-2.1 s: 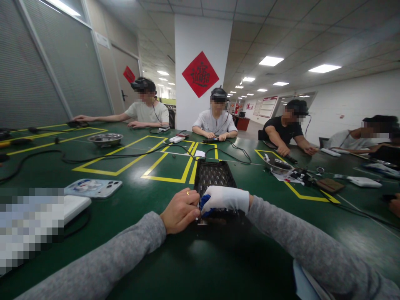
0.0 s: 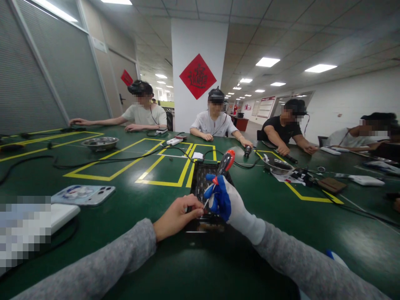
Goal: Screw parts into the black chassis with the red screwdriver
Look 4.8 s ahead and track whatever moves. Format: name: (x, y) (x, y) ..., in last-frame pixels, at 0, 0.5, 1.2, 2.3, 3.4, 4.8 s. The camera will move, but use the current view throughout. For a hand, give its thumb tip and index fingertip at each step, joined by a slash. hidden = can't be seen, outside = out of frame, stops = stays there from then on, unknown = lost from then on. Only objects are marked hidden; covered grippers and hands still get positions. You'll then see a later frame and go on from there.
red and black screwdriver: (221, 171) (220, 171) (220, 172) (219, 172) (228, 170) (236, 173)
left hand: (204, 211)/(204, 214) (204, 211)/(204, 220) (204, 213)/(203, 218) (203, 212)/(203, 215) (199, 201)/(205, 204) (202, 200)/(200, 199)
right hand: (220, 177)/(210, 178) (218, 179)/(208, 180) (215, 182)/(206, 180) (215, 182)/(205, 180) (223, 174)/(219, 175) (230, 173)/(223, 173)

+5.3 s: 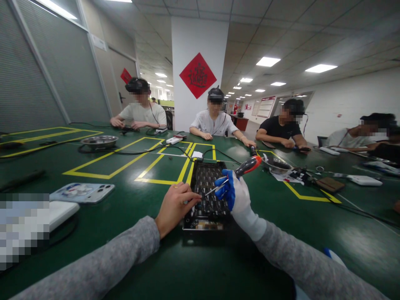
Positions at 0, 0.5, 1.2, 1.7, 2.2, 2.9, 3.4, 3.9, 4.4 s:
left hand: (199, 199)/(201, 199) (198, 198)/(200, 198) (201, 201)/(200, 196) (202, 201)/(201, 198) (198, 200)/(201, 194) (195, 190)/(200, 197) (209, 209)/(210, 203) stops

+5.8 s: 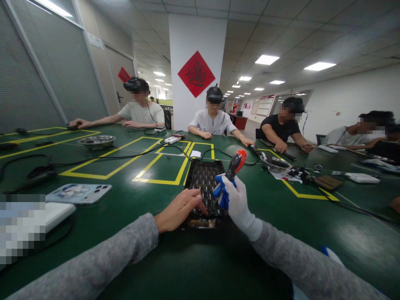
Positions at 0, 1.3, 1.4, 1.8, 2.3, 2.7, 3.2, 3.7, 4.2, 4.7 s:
red and black screwdriver: (230, 174) (235, 174) (235, 174) (235, 174) (235, 174) (233, 173) (234, 171) (223, 163) (224, 166) (224, 167)
left hand: (201, 196)/(207, 214) (200, 194)/(210, 208) (200, 194)/(210, 210) (200, 194)/(210, 209) (200, 195)/(210, 211) (199, 192)/(207, 202) (201, 190)/(206, 199) (212, 202)/(211, 205) (214, 205)/(212, 206) (213, 205)/(213, 207)
right hand: (224, 176)/(219, 181) (231, 175)/(225, 179) (231, 175)/(225, 179) (230, 175)/(224, 179) (230, 175)/(224, 180) (230, 173)/(223, 178) (232, 170)/(223, 174) (223, 171)/(215, 171) (223, 173)/(218, 175) (225, 172)/(216, 172)

